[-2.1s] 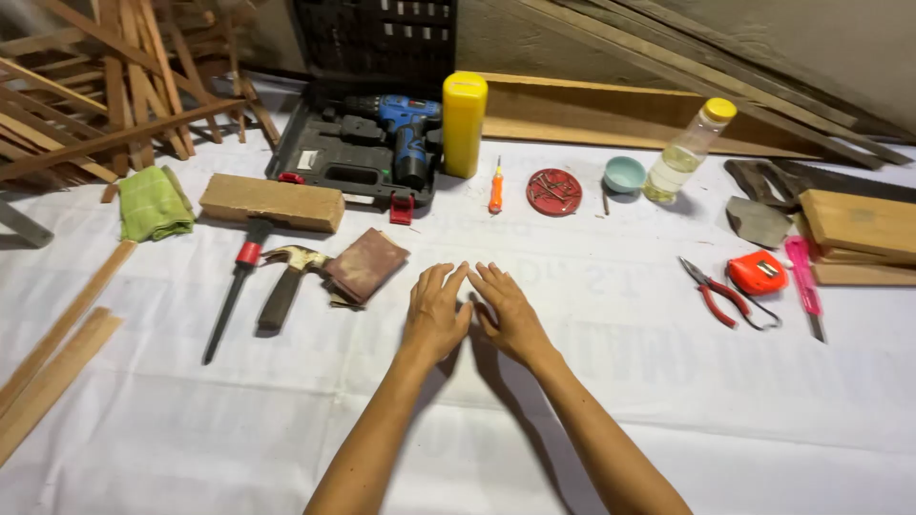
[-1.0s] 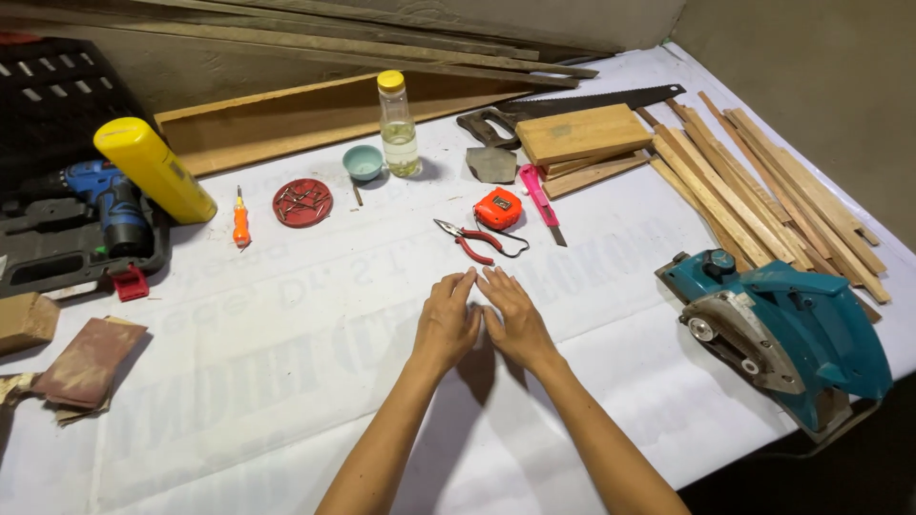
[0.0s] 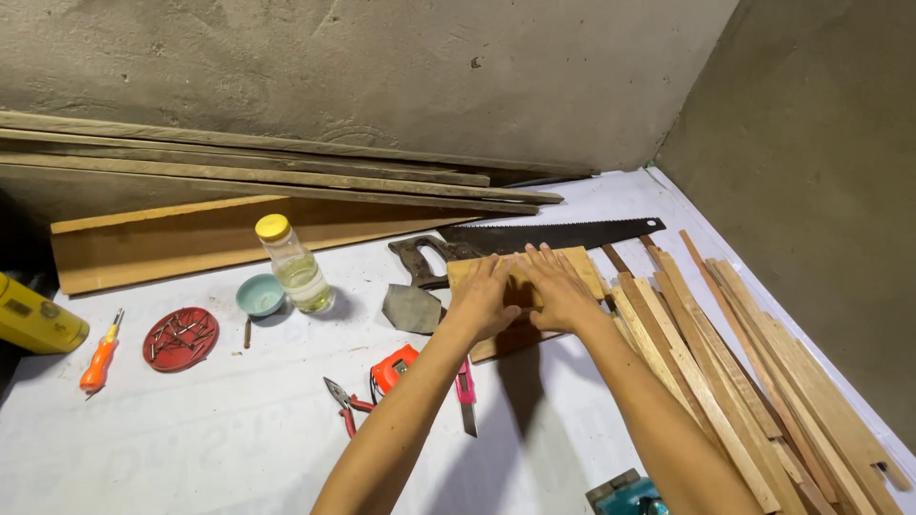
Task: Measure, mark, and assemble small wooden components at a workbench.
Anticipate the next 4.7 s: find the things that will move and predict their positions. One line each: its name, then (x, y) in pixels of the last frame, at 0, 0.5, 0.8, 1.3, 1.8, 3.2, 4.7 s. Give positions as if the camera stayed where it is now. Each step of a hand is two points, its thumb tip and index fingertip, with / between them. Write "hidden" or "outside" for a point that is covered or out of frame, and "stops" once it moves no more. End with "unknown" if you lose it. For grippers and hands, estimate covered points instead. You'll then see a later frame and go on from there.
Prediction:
short yellowish wooden board: (524, 279) (521, 279) (521, 277) (431, 348) outside outside outside
left hand: (515, 312)/(508, 257) (513, 321)/(507, 247) (511, 312)/(515, 244) (416, 402)/(423, 318) outside/(219, 511) outside outside
right hand: (536, 317)/(517, 253) (555, 316)/(526, 243) (556, 308)/(527, 239) (470, 393)/(432, 307) outside/(220, 497) outside outside

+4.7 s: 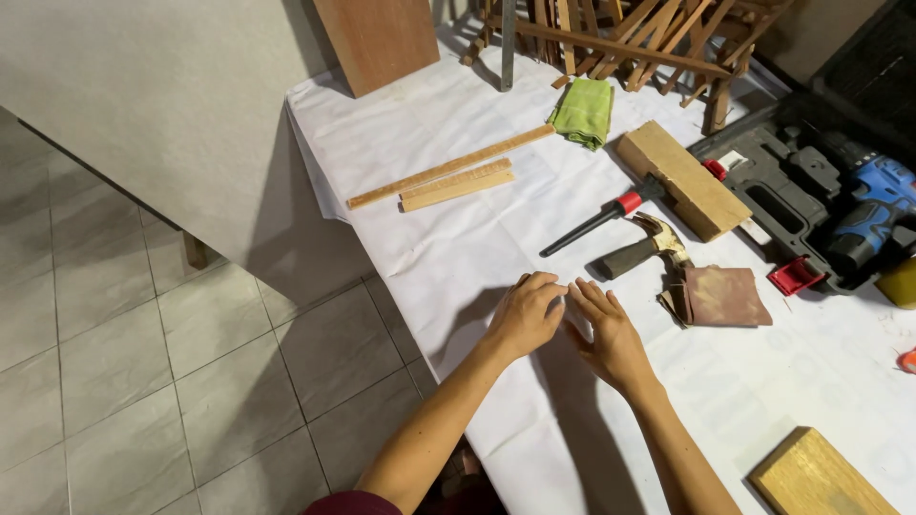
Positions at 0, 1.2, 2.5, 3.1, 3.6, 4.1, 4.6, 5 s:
long thin wooden strip: (452, 166) (467, 155) (686, 265) (840, 508) outside outside outside outside
left hand: (561, 305)/(563, 289) (468, 157)/(473, 144) (686, 272)/(704, 265) outside outside outside outside outside
right hand: (567, 330)/(570, 283) (503, 148)/(483, 129) (731, 302)/(729, 263) outside outside outside outside outside

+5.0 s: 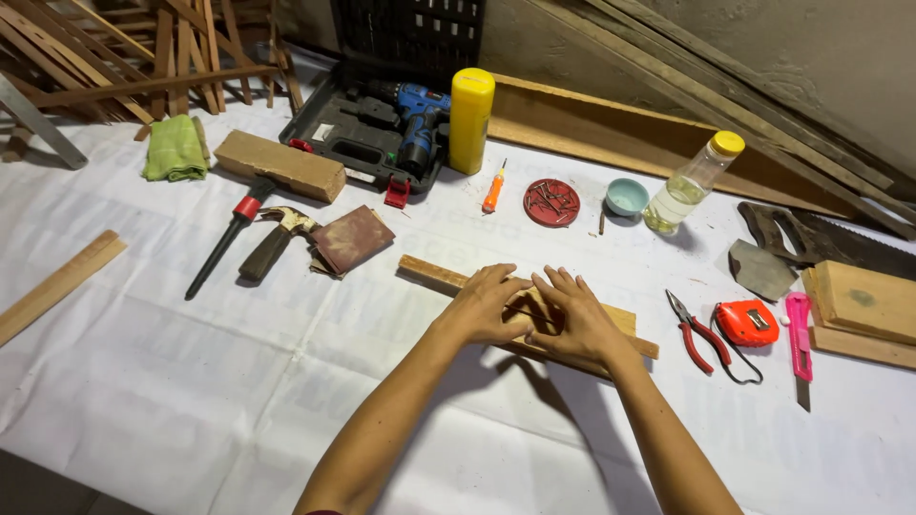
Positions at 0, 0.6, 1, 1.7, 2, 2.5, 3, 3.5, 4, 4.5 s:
tall yellow plastic container: (468, 132) (468, 132) (466, 144) (461, 193) (470, 302) (489, 366) (504, 412) (515, 398) (517, 409) (537, 405)
yellow slotted container lid: (474, 83) (474, 83) (477, 99) (464, 131) (464, 267) (463, 337) (449, 346) (459, 352) stops
left hand: (527, 329)/(527, 283) (480, 149)/(473, 110) (488, 117)/(476, 55) (479, 138)/(463, 96) (482, 266)/(469, 231) (481, 326)/(471, 303) (454, 337)/(471, 321) (483, 356)/(473, 340) (498, 407)/(493, 379) (499, 427)/(483, 410)
right hand: (533, 340)/(534, 275) (477, 165)/(490, 115) (458, 134)/(494, 77) (435, 176)/(455, 138) (437, 287)/(463, 253) (447, 358)/(485, 326) (448, 396)/(506, 362) (465, 392)/(515, 349) (477, 398)/(517, 358) (488, 420)/(538, 368)

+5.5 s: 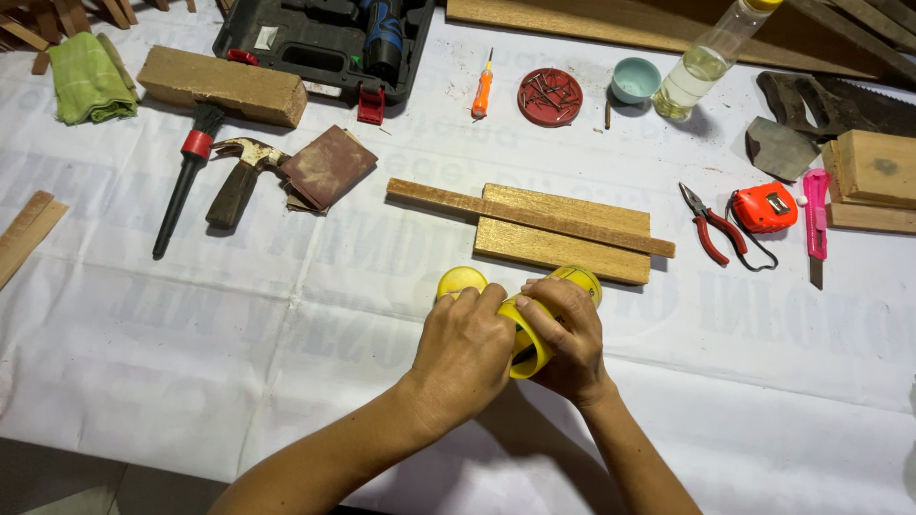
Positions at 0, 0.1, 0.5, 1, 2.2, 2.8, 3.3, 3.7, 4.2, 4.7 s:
tall yellow plastic container: (544, 318) (548, 313) (552, 310) (580, 325) (684, 354) (643, 340) (526, 293) (511, 282) (509, 278) (478, 270)
yellow slotted container lid: (461, 288) (461, 288) (461, 288) (461, 288) (461, 288) (461, 288) (443, 254) (503, 269) (505, 264) (474, 246)
green pencil: hidden hidden (520, 317) (523, 305) (632, 304) (610, 303) stops
left hand: (502, 343)/(497, 336) (499, 339)/(491, 338) (507, 323)/(501, 310) (450, 278)/(458, 270) (604, 311)/(613, 300) (523, 299)/(513, 264) (478, 263)/(437, 215) (532, 302)/(529, 228) (506, 306)/(530, 241) (511, 297)/(459, 182)
right hand: (500, 333)/(519, 303) (501, 330)/(518, 303) (510, 318)/(531, 285) (532, 329)/(591, 284) (632, 343)/(715, 318) (587, 339)/(662, 302) (484, 312)/(531, 255) (470, 294)/(493, 253) (473, 293)/(488, 262) (487, 297)/(492, 241)

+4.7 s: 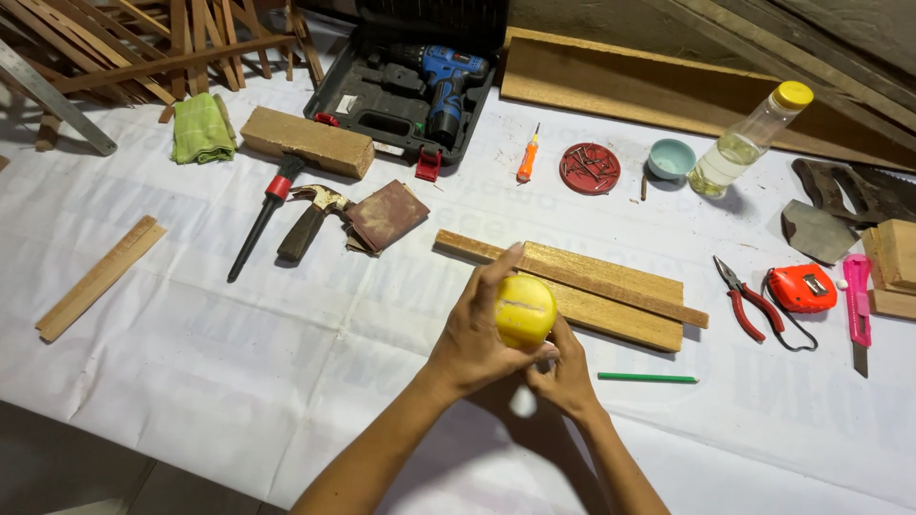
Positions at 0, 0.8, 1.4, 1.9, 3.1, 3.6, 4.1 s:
tall yellow plastic container: (524, 330) (498, 127) (495, 89) (500, 104) stops
yellow slotted container lid: (524, 308) (504, 87) (498, 51) (507, 54) stops
green pencil: (647, 378) (647, 378) (647, 378) (647, 378) hidden hidden (740, 380)
left hand: (557, 360)/(517, 248) (517, 137)/(480, 82) (511, 96)/(477, 53) (503, 110)/(477, 75) (766, 379)/(771, 358) (737, 381)/(741, 357) (705, 382)/(711, 380)
right hand: (528, 358)/(538, 304) (494, 152)/(508, 112) (497, 122)/(517, 79) (526, 141)/(547, 102) (765, 391)/(776, 365) (759, 386)/(762, 363) (744, 393)/(745, 373)

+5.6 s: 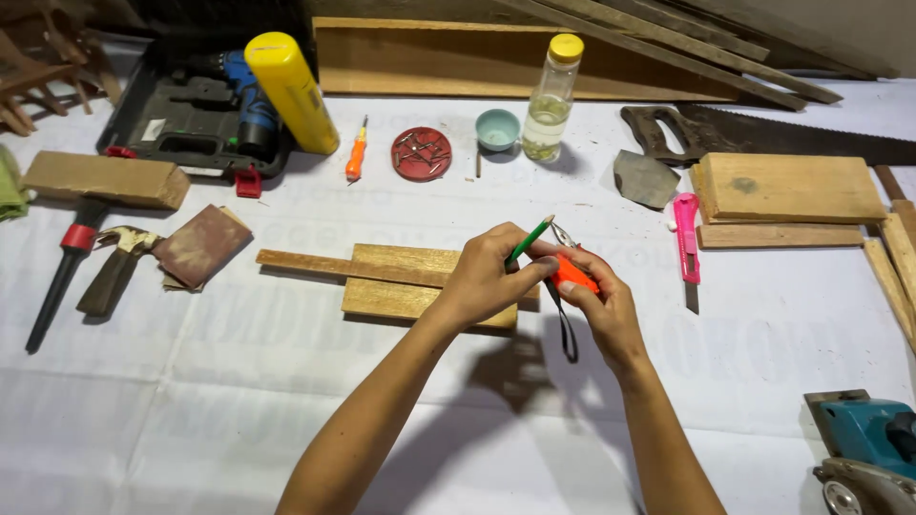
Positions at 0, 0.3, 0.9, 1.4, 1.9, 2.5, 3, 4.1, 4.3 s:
long thin wooden strip: (398, 276) (398, 276) (398, 276) (398, 276) (398, 276) (398, 276) (398, 276) (392, 283) (366, 284)
green pencil: (528, 240) (444, 314) (378, 350) (405, 392) (429, 419) (372, 341) (401, 361) (396, 273) (399, 270)
orange tape measure: (570, 276) (500, 348) (484, 369) (483, 369) (498, 360) (472, 387) (449, 388) (408, 314) (402, 311)
left hand: (550, 268)/(555, 250) (469, 347)/(476, 314) (403, 386)/(411, 357) (416, 405)/(405, 397) (418, 419)/(408, 408) (397, 347)/(400, 333) (427, 371)/(431, 363) (412, 299)/(404, 290) (409, 296)/(410, 278)
right hand: (565, 283)/(557, 254) (517, 319)/(477, 332) (487, 336)/(436, 347) (499, 350)/(452, 377) (516, 340)/(482, 359) (467, 389)/(462, 360) (433, 408)/(446, 360) (446, 300)/(438, 280) (427, 298)/(419, 277)

